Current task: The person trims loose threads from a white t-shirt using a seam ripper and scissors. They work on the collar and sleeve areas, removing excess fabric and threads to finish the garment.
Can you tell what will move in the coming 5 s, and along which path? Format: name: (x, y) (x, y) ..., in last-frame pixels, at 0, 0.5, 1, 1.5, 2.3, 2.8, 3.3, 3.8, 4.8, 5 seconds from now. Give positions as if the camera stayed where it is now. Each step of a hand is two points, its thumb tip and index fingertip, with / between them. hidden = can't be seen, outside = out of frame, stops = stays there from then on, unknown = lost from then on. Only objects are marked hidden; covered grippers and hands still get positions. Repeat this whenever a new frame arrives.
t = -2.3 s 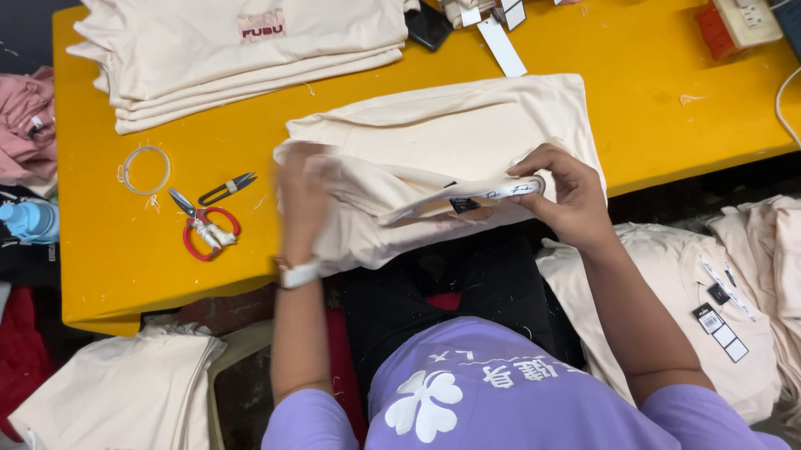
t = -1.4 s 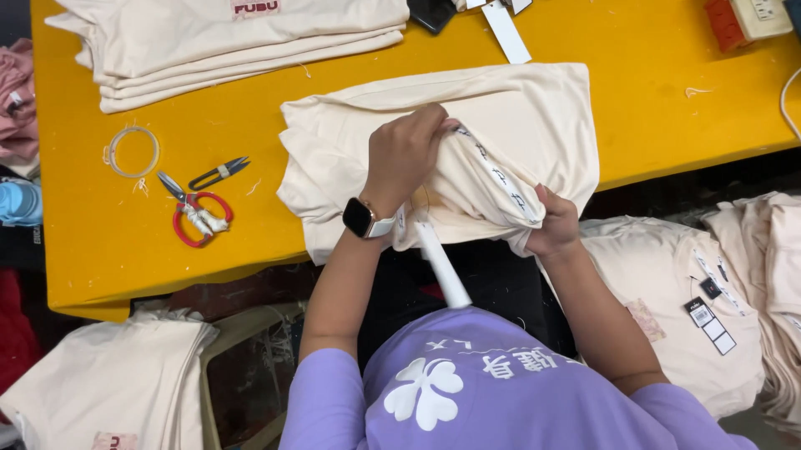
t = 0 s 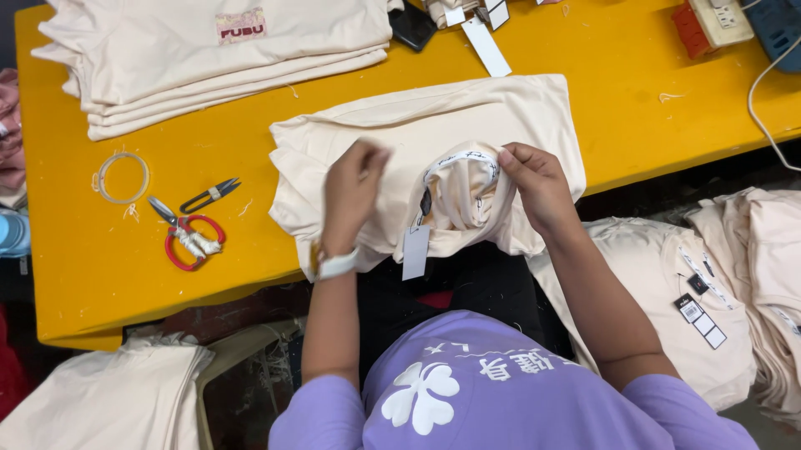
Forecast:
cream FUBU t-shirt: (432, 169) (423, 169) (429, 170) (428, 173) (415, 169) (430, 168) (449, 173) (465, 159) (449, 161) (446, 161)
left hand: (387, 150)/(385, 154) (383, 205)/(374, 210) (439, 236)/(447, 228) (351, 230)/(374, 227) (315, 191)/(323, 177) (352, 195)/(343, 183) (261, 149)/(259, 130) (495, 87)/(495, 67) (393, 126)/(430, 120) (459, 156)/(407, 123)
right hand: (502, 155)/(491, 162) (572, 121)/(572, 135) (427, 203)/(421, 207) (390, 188)/(370, 185) (444, 223)/(424, 202) (458, 203)/(460, 185) (619, 254)/(623, 253) (631, 94)/(639, 96) (608, 104)/(627, 53) (527, 153)/(519, 116)

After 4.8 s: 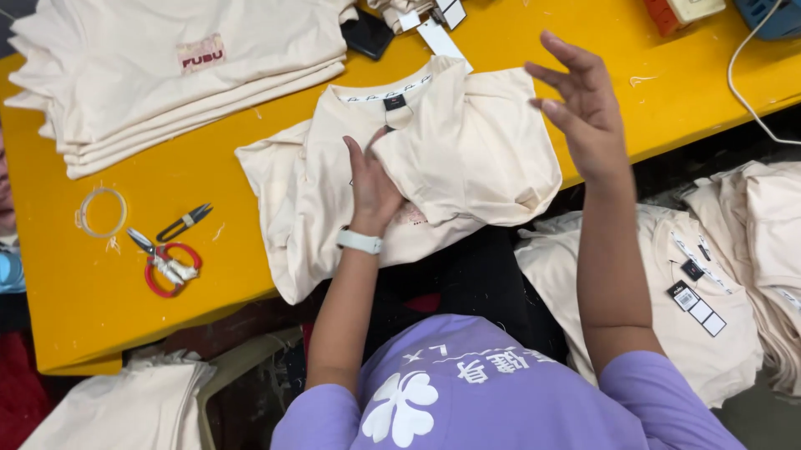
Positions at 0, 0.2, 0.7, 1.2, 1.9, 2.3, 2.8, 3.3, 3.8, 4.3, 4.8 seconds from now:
cream FUBU t-shirt: (407, 169) (406, 168) (402, 171) (399, 176) (393, 175) (393, 171) (389, 174) (390, 182) stops
left hand: (344, 140)/(386, 129) (416, 163)/(363, 133) (357, 197)/(363, 176) (449, 239)/(450, 226) (379, 218)/(386, 194) (349, 225)/(359, 191) (350, 231)/(354, 192) (374, 246)/(396, 217) (394, 242)/(385, 215) (420, 241)/(419, 221) (421, 244)/(422, 223)
right hand: (544, 104)/(556, 50) (488, 153)/(475, 116) (468, 185)/(471, 172) (469, 235)/(478, 230) (530, 205)/(514, 188) (535, 200)/(516, 178) (540, 200)/(522, 184) (539, 192)/(509, 185) (541, 202)/(532, 237) (464, 249)/(486, 187) (461, 248)/(490, 187)

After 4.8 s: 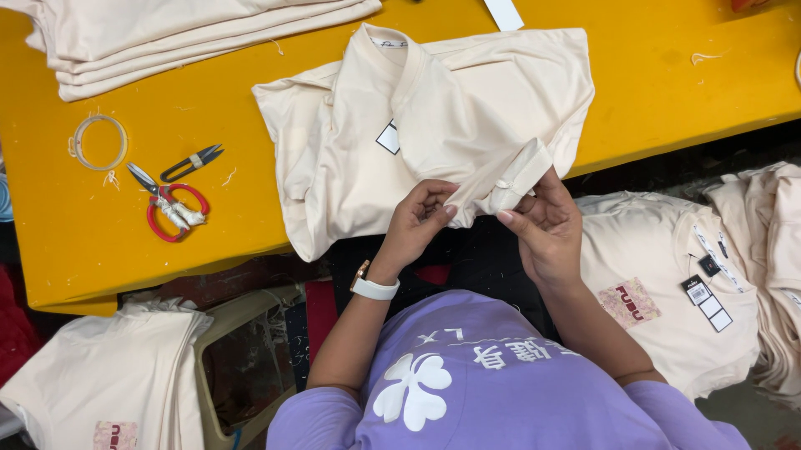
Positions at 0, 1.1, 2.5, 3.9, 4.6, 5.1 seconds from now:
red-handled scissors: (170, 204) (168, 193) (444, 218) (461, 222) (463, 226) (468, 222)
left hand: (455, 207)/(457, 185) (182, 214)/(149, 213) (437, 247)/(445, 201) (449, 256)/(457, 221) (454, 256)/(459, 225) (459, 251)/(463, 219)
right hand: (500, 215)/(542, 150) (504, 191)/(518, 148) (496, 191)/(534, 143) (496, 195)/(530, 148) (503, 194)/(532, 151) (496, 202)/(528, 153)

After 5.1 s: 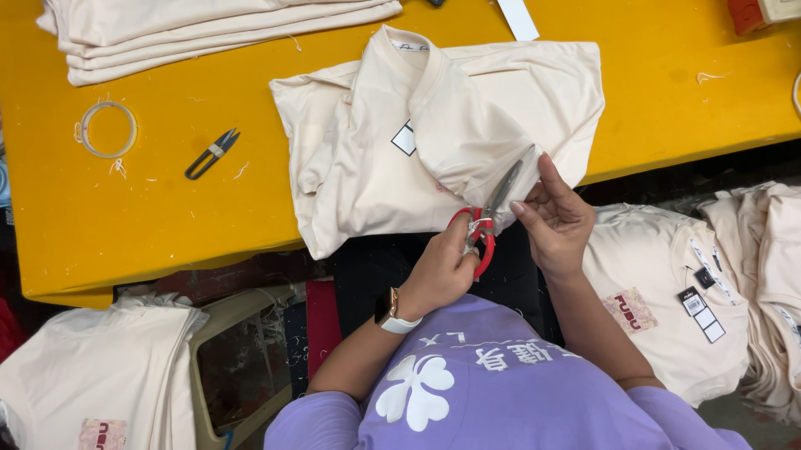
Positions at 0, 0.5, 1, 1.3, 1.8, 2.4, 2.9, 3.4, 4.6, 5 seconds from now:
cream FUBU t-shirt: (433, 135) (434, 133) (434, 133) (434, 133) (435, 133) (471, 128) (481, 124) (466, 132) (466, 124) (483, 126)
red-handled scissors: (483, 225) (477, 230) (486, 227) (454, 215) (237, 184) (238, 179) (233, 200) stops
left hand: (472, 253)/(478, 222) (468, 261)/(473, 230) (474, 259)/(482, 228) (465, 241)/(458, 205) (248, 198)/(231, 190) (228, 152)/(228, 138) (345, 64)/(351, 74) (344, 138)/(357, 121) (274, 134)/(236, 81) (440, 122)/(442, 82)
right hand: (511, 206)/(546, 159) (519, 200)/(551, 155) (516, 200)/(550, 157) (519, 197)/(553, 152) (535, 184)/(554, 134) (661, 176)/(689, 166) (378, 58)/(378, 9) (455, 79)/outside (332, 212)/(342, 134) (483, 107)/(493, 80)

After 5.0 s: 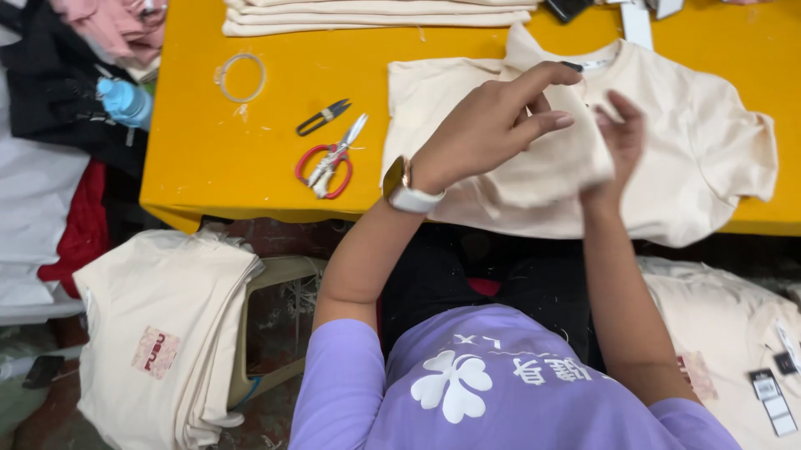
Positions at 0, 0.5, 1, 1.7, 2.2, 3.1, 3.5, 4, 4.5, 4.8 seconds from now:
left hand: (569, 120)/(579, 83) (527, 115)/(527, 105) (536, 115)/(540, 108) (477, 212)/(470, 214) (449, 196)/(462, 163) (465, 221)/(456, 173) (488, 232)/(495, 197) (498, 228)/(478, 189) (486, 210)/(488, 188) (497, 198)/(507, 174)
right hand: (596, 122)/(613, 98) (547, 226)/(538, 228) (557, 213)/(557, 219) (585, 209)/(600, 211) (638, 209)/(621, 189) (640, 206)/(614, 185) (684, 204)/(653, 244) (690, 216)/(649, 248) (627, 222)/(591, 178) (586, 201)/(591, 194)

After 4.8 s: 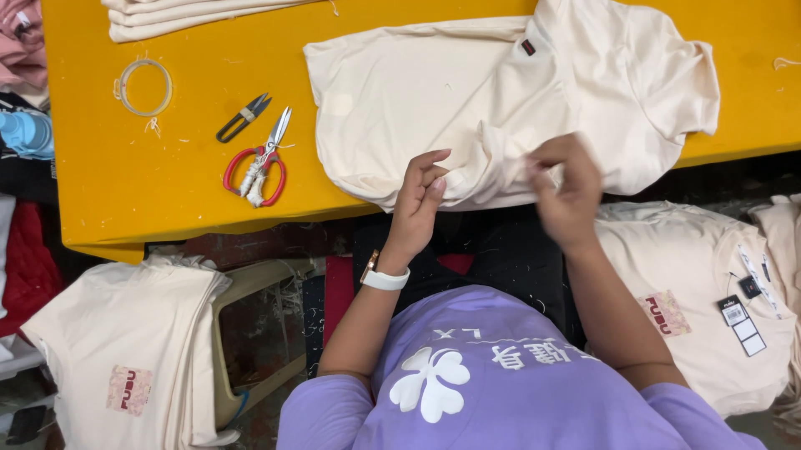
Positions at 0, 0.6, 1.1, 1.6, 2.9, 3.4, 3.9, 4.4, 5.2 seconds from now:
black thread snips: (244, 117) (244, 117) (244, 117) (244, 117) (450, 167) (416, 185) (430, 197) (464, 197) (436, 188)
left hand: (435, 178)/(442, 151) (431, 189)/(443, 169) (432, 190)/(442, 169) (423, 186)/(430, 160) (450, 180)/(444, 159) (422, 205)/(411, 189) (449, 208)/(434, 198) (484, 211)/(462, 196) (473, 202)/(451, 192)
right hand: (526, 168)/(531, 159) (512, 159)/(509, 170) (478, 177)/(477, 178) (498, 162)/(492, 170) (484, 156)/(484, 164) (455, 200)/(455, 200) (484, 199)/(495, 200) (562, 161)/(582, 173) (489, 197)/(479, 203)

